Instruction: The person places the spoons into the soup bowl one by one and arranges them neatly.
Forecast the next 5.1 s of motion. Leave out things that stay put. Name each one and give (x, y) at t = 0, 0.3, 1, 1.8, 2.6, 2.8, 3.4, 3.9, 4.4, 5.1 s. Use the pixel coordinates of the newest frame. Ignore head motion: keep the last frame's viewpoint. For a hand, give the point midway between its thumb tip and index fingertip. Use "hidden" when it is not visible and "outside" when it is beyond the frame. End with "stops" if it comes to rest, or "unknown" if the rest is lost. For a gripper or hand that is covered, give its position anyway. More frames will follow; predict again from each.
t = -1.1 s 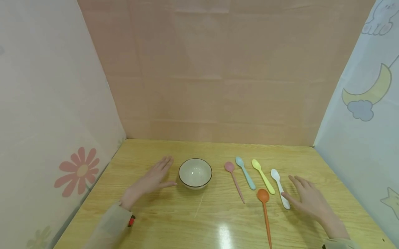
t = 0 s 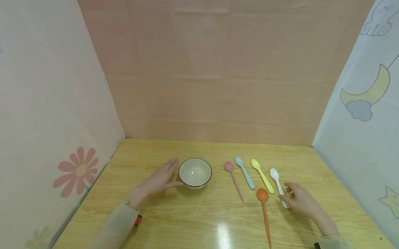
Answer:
white plastic spoon: (279, 186) (279, 186) (279, 186) (279, 186) (279, 186) (279, 186) (280, 186) (282, 185) (278, 179) (264, 171)
right hand: (287, 192) (287, 193) (288, 193) (287, 195) (287, 197) (287, 198) (289, 198) (291, 197) (289, 191) (275, 183)

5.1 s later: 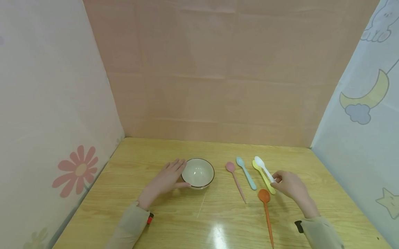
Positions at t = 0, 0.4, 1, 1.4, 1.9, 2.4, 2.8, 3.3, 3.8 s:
white plastic spoon: (266, 172) (258, 169) (245, 169) (238, 167) (231, 166) (224, 166) (220, 168) (214, 171) (210, 174)
right hand: (277, 184) (268, 181) (256, 181) (249, 178) (242, 178) (236, 178) (231, 178) (226, 181) (222, 184)

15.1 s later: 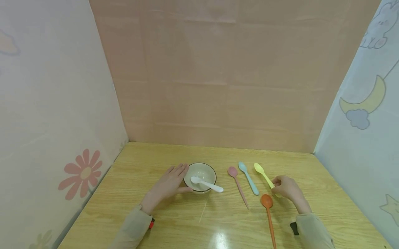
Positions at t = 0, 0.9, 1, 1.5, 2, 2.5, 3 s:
yellow plastic spoon: (266, 178) (262, 175) (261, 174) (259, 172) (255, 171) (250, 169) (245, 169)
right hand: (278, 189) (275, 186) (274, 185) (273, 183) (269, 182) (264, 180) (260, 179)

